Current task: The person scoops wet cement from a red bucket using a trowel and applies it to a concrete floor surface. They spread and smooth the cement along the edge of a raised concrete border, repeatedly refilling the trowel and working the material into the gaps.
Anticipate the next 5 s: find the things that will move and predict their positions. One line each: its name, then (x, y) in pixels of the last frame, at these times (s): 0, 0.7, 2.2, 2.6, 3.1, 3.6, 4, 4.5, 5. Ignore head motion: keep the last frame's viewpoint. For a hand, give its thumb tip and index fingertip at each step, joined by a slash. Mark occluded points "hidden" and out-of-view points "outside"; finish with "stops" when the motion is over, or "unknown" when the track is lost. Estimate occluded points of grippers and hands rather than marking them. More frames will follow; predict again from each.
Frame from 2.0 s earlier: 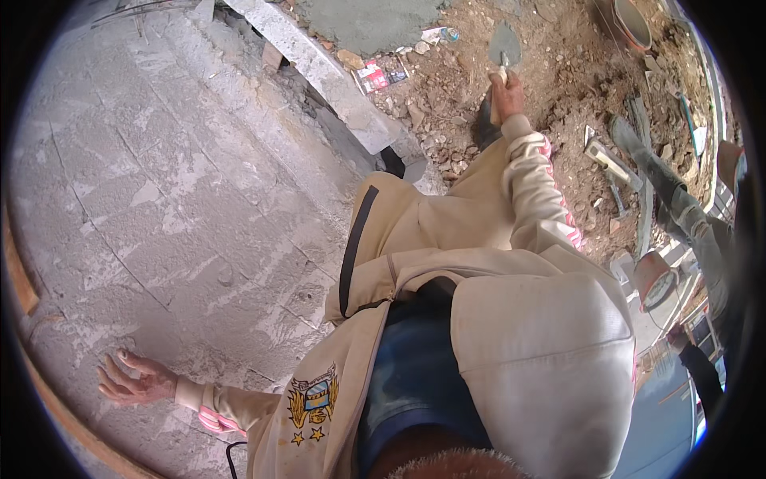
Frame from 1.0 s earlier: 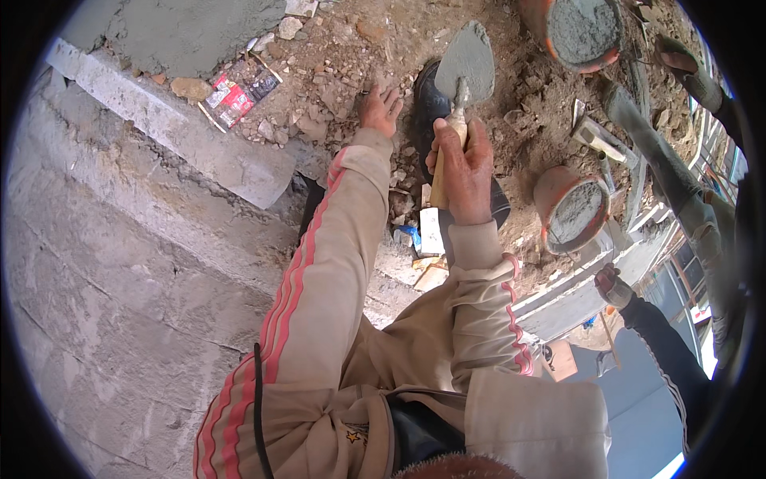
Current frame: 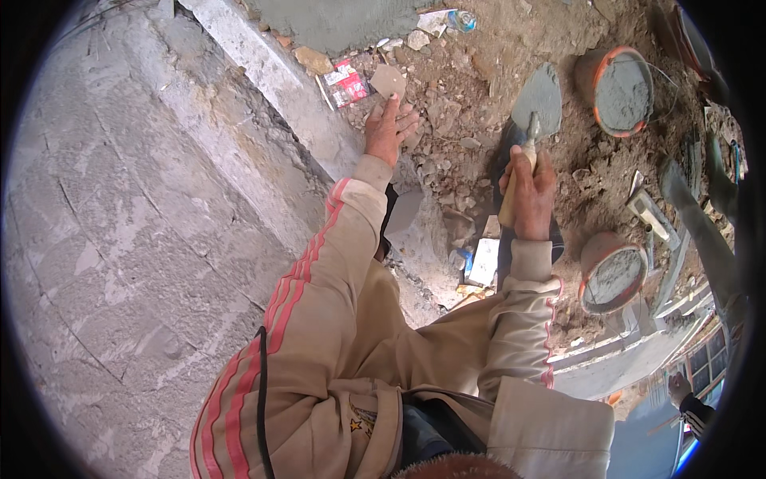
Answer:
trowel with wooden handle: (533, 129) (536, 128) (518, 118) (510, 116) (517, 140) (559, 138) (561, 133) (535, 136) (529, 115)
red and black coffee packet: (343, 84) (343, 84) (352, 101) (332, 131) (395, 40) (702, 188) (677, 161) stops
pinkish brick chunk: hidden (447, 113) (450, 137) (450, 137) (450, 137) (450, 137) (450, 137) (462, 137) (349, 92)
left hand: (399, 99)/(402, 101) (443, 125)/(439, 129) (346, 108)/(340, 96) (322, 140)/(326, 143) (408, 48)/(406, 47) (706, 260)/(703, 206) (449, 153)/(439, 149) (463, 139)/(452, 138) (350, 109)/(332, 104)
right hand: (517, 148)/(518, 162) (521, 147)/(520, 157) (502, 138)/(502, 147) (495, 141)/(495, 143) (500, 157)/(509, 157) (541, 155)/(545, 156) (542, 143)/(540, 152) (520, 150)/(520, 159) (514, 131)/(516, 141)

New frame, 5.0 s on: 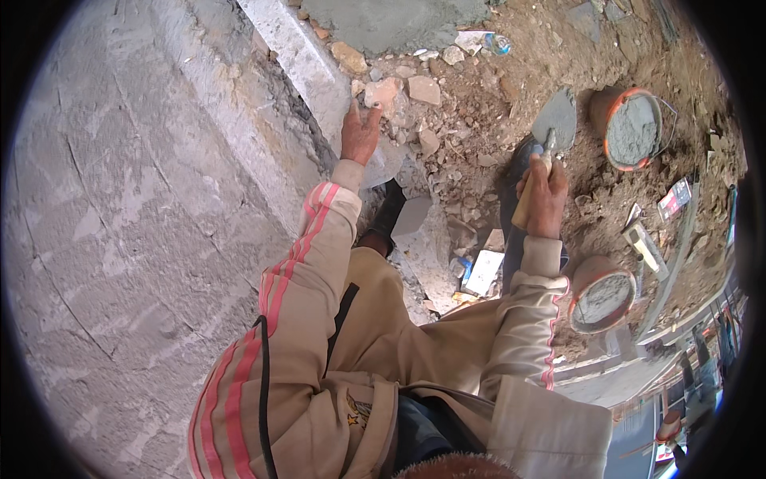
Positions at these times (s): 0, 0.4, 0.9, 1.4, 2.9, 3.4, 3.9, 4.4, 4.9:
trowel with wooden handle: (549, 144) (552, 143) (556, 149) (550, 155) (551, 155) (545, 143) (546, 140) (565, 143) (589, 136)
pinkish brick chunk: (383, 93) (383, 79) (393, 78) stops
pale cream stone: hidden hidden hidden hidden (471, 136) (423, 112) (446, 104) (500, 69) (581, 12)
left hand: (380, 110)/(362, 101) (389, 95)/(368, 85) (414, 132)/(406, 130) (437, 145)/(424, 145) (473, 134)/(465, 135) (418, 109)/(415, 106) (448, 105)/(436, 89) (498, 81)/(491, 50) (575, 27)/outside
right hand: (535, 156)/(534, 165) (537, 158)/(535, 167) (539, 161)/(537, 170) (534, 168)/(534, 179) (536, 167)/(534, 180) (532, 156)/(531, 166) (531, 155)/(528, 164) (549, 153)/(544, 162) (574, 148)/(567, 157)

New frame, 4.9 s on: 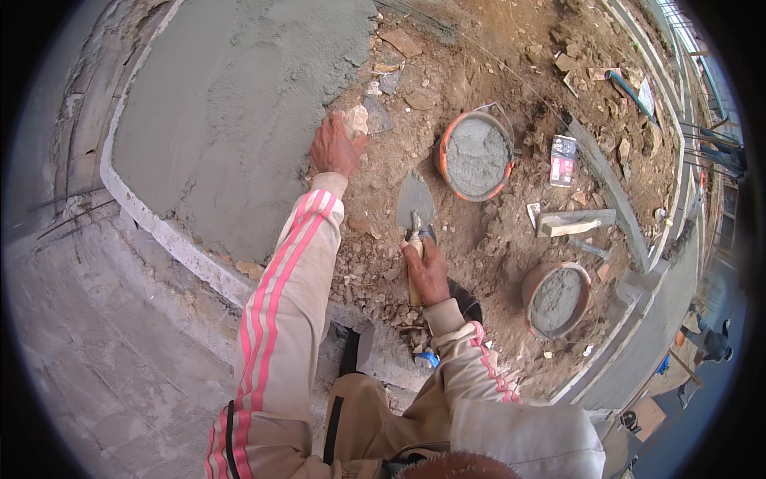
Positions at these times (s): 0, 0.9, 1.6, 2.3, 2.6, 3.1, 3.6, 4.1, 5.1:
trowel with wooden handle: (415, 222) (416, 218) (417, 219) (290, 277) (282, 288) (258, 300) (266, 322) (256, 341) (272, 326)
claw hammer: (589, 248) (589, 248) (589, 248) (578, 242) (580, 241) (633, 288) (567, 232) (370, 177) (427, 243)
pale cream stone: (354, 121) (349, 138) stops
left hand: (360, 137)/(341, 114) (342, 149)/(331, 145) (401, 278)/(408, 266) (306, 304)/(305, 289) (299, 316)/(296, 300) (277, 328)/(274, 314) (294, 354)/(290, 343) (290, 370)/(283, 358) (299, 354)/(294, 341)
right hand: (406, 244)/(411, 250) (408, 242)/(411, 249) (409, 244)/(415, 241) (584, 239)/(584, 242) (582, 229)/(580, 234) (615, 298)/(610, 302) (482, 247)/(491, 248) (378, 214)/(388, 205) (419, 286)/(423, 275)

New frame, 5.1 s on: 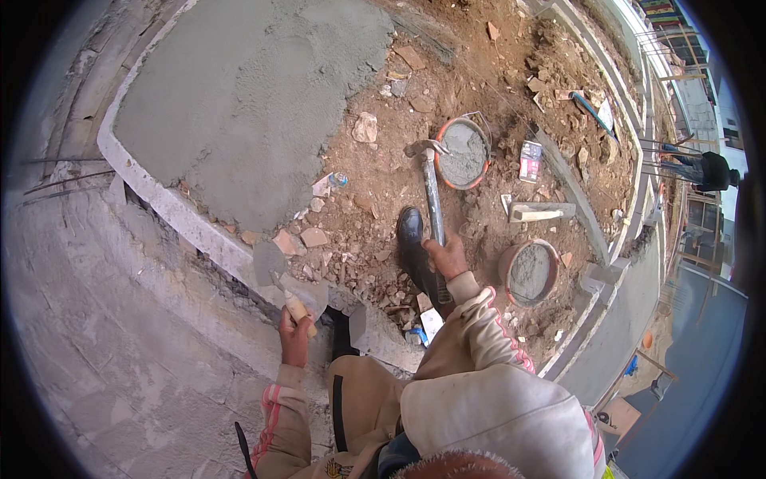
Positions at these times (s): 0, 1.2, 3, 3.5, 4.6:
trowel with wooden handle: (283, 287) (285, 273) (367, 256) (392, 262) (330, 286)
claw hammer: (433, 204) (499, 343) hidden hidden hidden
left hand: (308, 315)/(303, 303) (299, 306)/(296, 295) (345, 354)/(334, 350) stops
right hand: (425, 242)/(427, 234) (487, 350)/(485, 355) (355, 258)/(358, 258) (368, 268)/(374, 269) (323, 302)/(333, 298)

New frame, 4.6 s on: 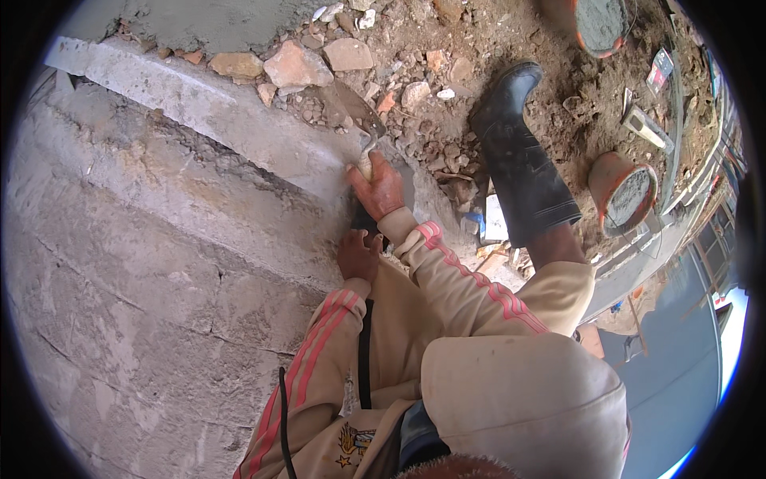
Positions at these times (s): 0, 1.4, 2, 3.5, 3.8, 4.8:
trowel with wooden handle: (369, 141) (453, 74) (481, 67) (450, 90) (450, 87) (457, 115)
right hand: (356, 167)/(371, 161) (459, 65)/(447, 77) (461, 70)/(456, 76) (464, 77)/(451, 84) (458, 75)/(445, 84) (446, 112)/(433, 123)

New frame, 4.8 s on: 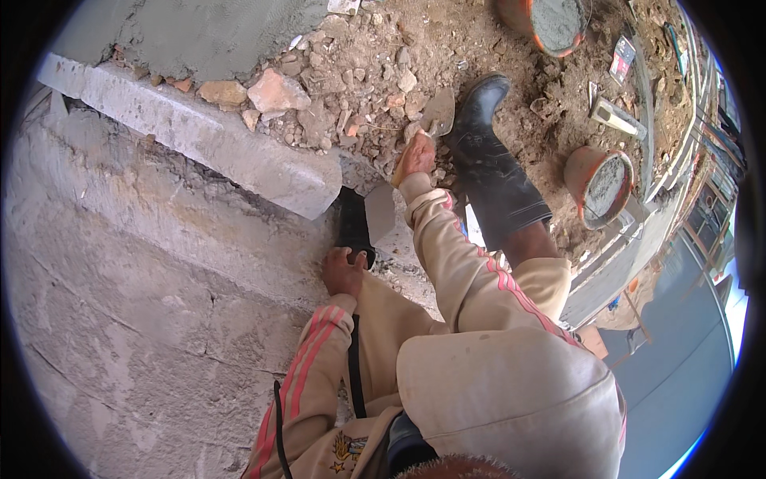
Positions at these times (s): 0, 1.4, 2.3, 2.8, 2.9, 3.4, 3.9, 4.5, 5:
trowel with wooden handle: (429, 129) (365, 139) (412, 153) (395, 149) (392, 149) (406, 155) (413, 185) (554, 247) (619, 302)
oblong beige stone: hidden (358, 100) (279, 120) stops
handful of rubble pieces: hidden hidden (408, 128) (384, 132) (379, 130) (388, 146) (385, 165) (547, 216) (623, 268)
left hand: (363, 255)/(349, 251) (366, 254)/(351, 250) (376, 245)/(366, 235) (369, 117)/(365, 129) (358, 113)/(362, 124) (361, 126)/(372, 128) (347, 136)/(370, 129) (564, 151)/(562, 162) (642, 225)/(630, 225)
right hand: (418, 128)/(407, 140) (365, 150)/(366, 165) (415, 152)/(412, 160) (394, 151)/(391, 162) (392, 150)/(391, 162) (405, 158)/(412, 174) (412, 192)/(415, 205) (554, 262)/(530, 254) (619, 310)/(598, 315)

